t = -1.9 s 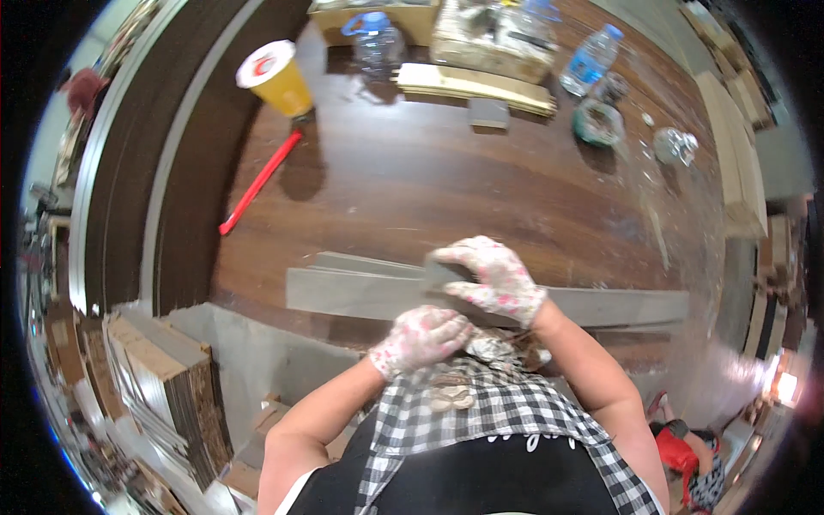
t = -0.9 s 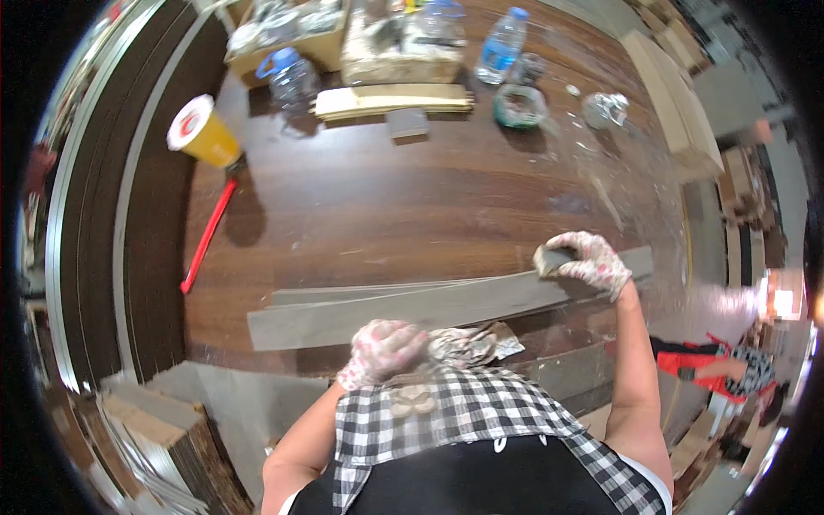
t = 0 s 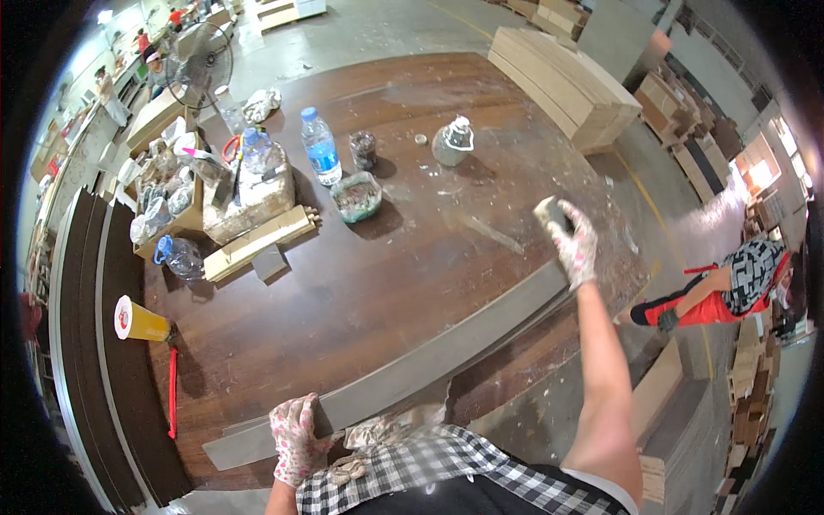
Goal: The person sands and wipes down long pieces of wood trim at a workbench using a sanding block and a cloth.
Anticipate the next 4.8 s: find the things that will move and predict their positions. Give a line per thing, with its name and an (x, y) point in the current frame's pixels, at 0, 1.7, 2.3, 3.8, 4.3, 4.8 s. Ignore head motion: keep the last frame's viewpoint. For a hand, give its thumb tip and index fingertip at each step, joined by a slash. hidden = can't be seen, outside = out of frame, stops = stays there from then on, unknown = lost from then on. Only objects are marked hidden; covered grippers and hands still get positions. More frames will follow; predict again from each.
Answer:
gray sanding sponge block: (551, 215) (332, 296) (324, 306) (275, 382) (283, 383) (321, 281)
long gray wood trim strip: (425, 363) (102, 365) (102, 365) (94, 333) stops
left hand: (331, 434)/(313, 396) (121, 377)/(109, 384) (118, 375)/(104, 378) (275, 392)/(265, 365) (282, 394)/(263, 366) (320, 287)/(314, 273)
right hand: (551, 225)/(562, 205) (342, 311)/(339, 280) (334, 320)/(329, 291) (400, 398)/(369, 373) (404, 401)/(371, 368) (380, 291)/(373, 271)

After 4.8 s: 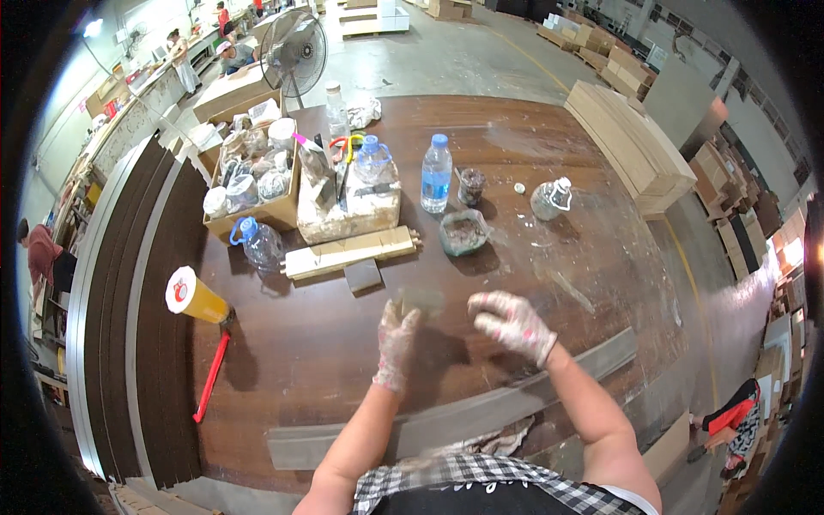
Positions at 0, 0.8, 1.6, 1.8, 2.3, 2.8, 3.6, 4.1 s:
gray sanding sponge block: (418, 304) (428, 316) (432, 319) (441, 319) (447, 320) (447, 321) (447, 325) (450, 327)
water bottle with blue cap and label: (436, 175) (436, 175) (431, 174) (451, 175) (507, 230) (511, 225) (422, 179) (422, 179)
left hand: (418, 310)/(411, 295) (423, 316)/(422, 307) (433, 322)/(435, 309) (431, 325)/(433, 313) (440, 326)/(442, 312) (446, 329)/(439, 311) (442, 330)/(439, 316) (441, 334)/(440, 316)
right hand: (479, 324)/(474, 305) (458, 184)/(470, 162) (433, 187)/(449, 156) (439, 189)/(449, 163) (529, 246)/(513, 219) (526, 243)/(515, 210) (416, 198)/(429, 162) (558, 190)/(563, 180)

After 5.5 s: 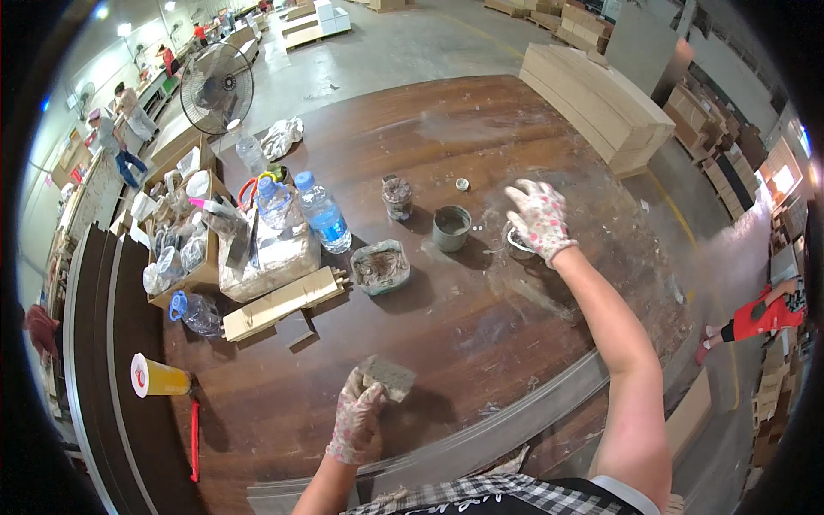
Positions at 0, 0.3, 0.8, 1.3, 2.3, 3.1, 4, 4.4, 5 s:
gray sanding sponge block: (389, 377) (429, 345) (430, 347) (441, 350) (432, 344) (431, 344) (422, 340) (436, 310) (437, 288)
narrow metal putty spatula: (449, 216) (451, 216) (453, 215) (452, 226) (453, 232) (444, 236) (436, 237) (449, 233) (442, 244)
left hand: (379, 383)/(378, 359) (414, 351)/(415, 330) (421, 352)/(422, 334) (434, 358)/(433, 336) (425, 350)/(424, 328) (421, 347)/(415, 324) (416, 340)/(417, 319) (421, 311)/(430, 294) (422, 291)/(431, 276)
right hand: (512, 216)/(509, 195) (451, 215)/(437, 213) (457, 216)/(454, 210) (456, 223)/(456, 221) (455, 220)/(455, 219) (449, 232)/(450, 228) (441, 232)/(441, 228) (453, 224)/(454, 220) (445, 233)/(449, 230)

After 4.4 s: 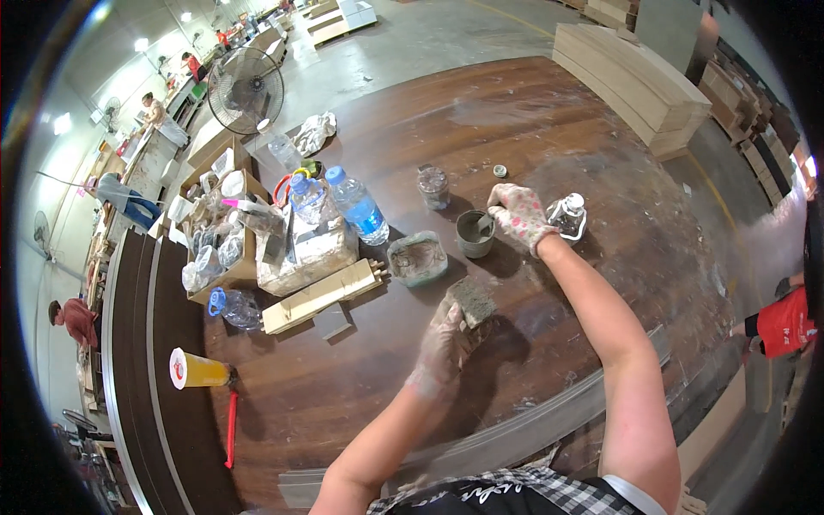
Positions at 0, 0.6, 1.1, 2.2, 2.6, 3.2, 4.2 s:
gray sanding sponge block: (472, 301) (475, 278) (481, 264) (477, 261) (476, 271) (484, 297) (483, 265)
narrow metal putty spatula: (487, 221) (480, 233) (491, 228) (497, 240) (500, 272) (512, 273) (490, 229)
left hand: (458, 302)/(467, 285) (459, 281)/(469, 266) (463, 268)/(474, 256) (460, 263)/(471, 252) (459, 273)/(473, 263) (468, 289)/(488, 280) (465, 263)/(477, 254)
right hand: (490, 212)/(491, 208) (482, 221)/(487, 217) (511, 219)/(514, 222) (519, 244)/(516, 243) (524, 285)/(517, 278) (531, 270)/(528, 271) (499, 219)/(498, 224)

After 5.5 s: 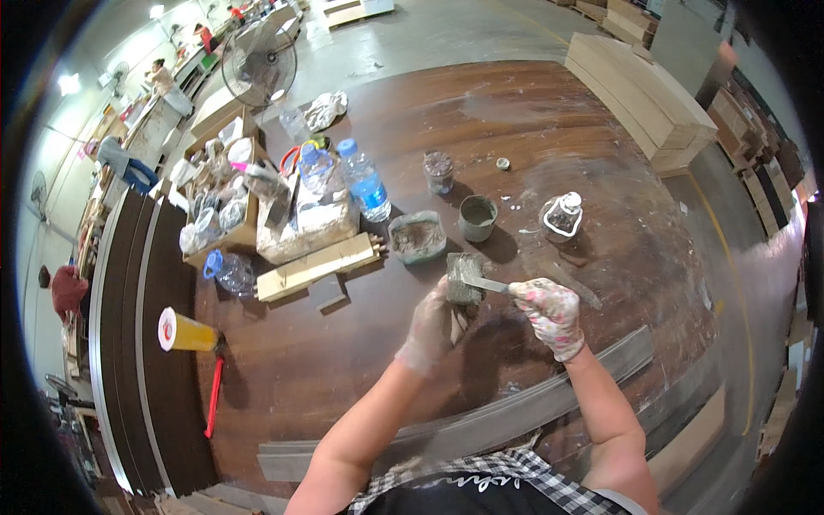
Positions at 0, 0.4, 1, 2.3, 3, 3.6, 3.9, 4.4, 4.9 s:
gray sanding sponge block: (465, 277) (447, 330) (447, 329) (457, 336) (461, 339) (453, 323) stops
narrow metal putty spatula: (493, 285) (484, 302) (480, 340) (485, 317) (480, 319) (485, 340) (495, 310) (495, 291) (497, 211)
left hand: (447, 279)/(465, 275) (429, 324)/(453, 311) (429, 325)/(454, 313) (445, 328)/(466, 321) (445, 327)/(466, 319) (434, 322)/(452, 315) (436, 322)/(456, 313) stops
right hand: (521, 297)/(513, 287) (513, 303)/(504, 296) (505, 331)/(497, 327) (519, 341)/(511, 328) (509, 348)/(500, 335) (505, 351)/(498, 342) (513, 315)/(504, 309) (517, 292)/(510, 286) (501, 197)/(502, 190)

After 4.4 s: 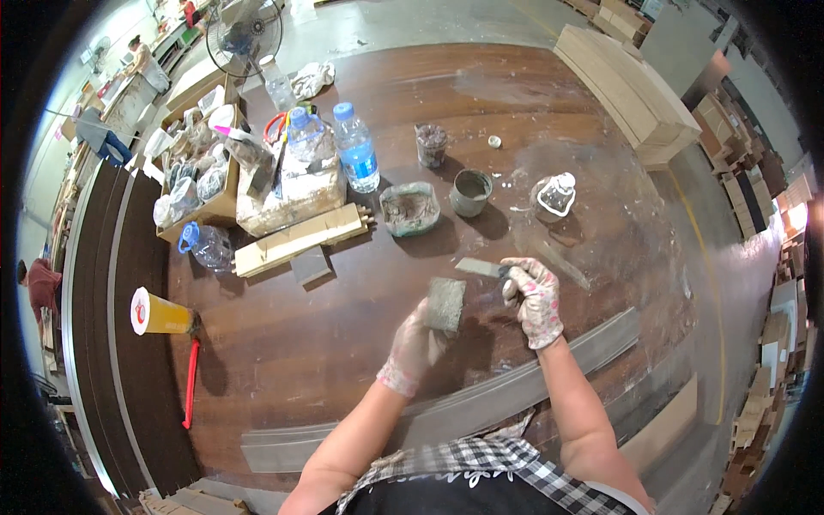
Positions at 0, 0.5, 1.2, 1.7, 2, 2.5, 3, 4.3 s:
gray sanding sponge block: (444, 304) (447, 302) (449, 304) (451, 299) (451, 299) (438, 296) (487, 322) (482, 365)
cut plastic bottle top with white handle: (554, 197) (554, 197) (547, 183) (477, 167) (471, 180) (462, 190) (462, 190) hidden
narrow metal putty spatula: (485, 268) (486, 188) (486, 189) hidden hidden hidden hidden hidden
left hand: (427, 298)/(445, 291) (430, 299)/(445, 292) (430, 300)/(444, 293) (432, 298)/(446, 289) (433, 297)/(447, 288) (431, 297)/(439, 276) outside outside
right hand: (510, 269)/(503, 262) (491, 174)/(492, 167) (565, 158)/(563, 150) (481, 135)/(480, 129) (472, 146)/(476, 136) (461, 300)/(447, 282) (507, 334)/(493, 295) (501, 372)/(490, 351)

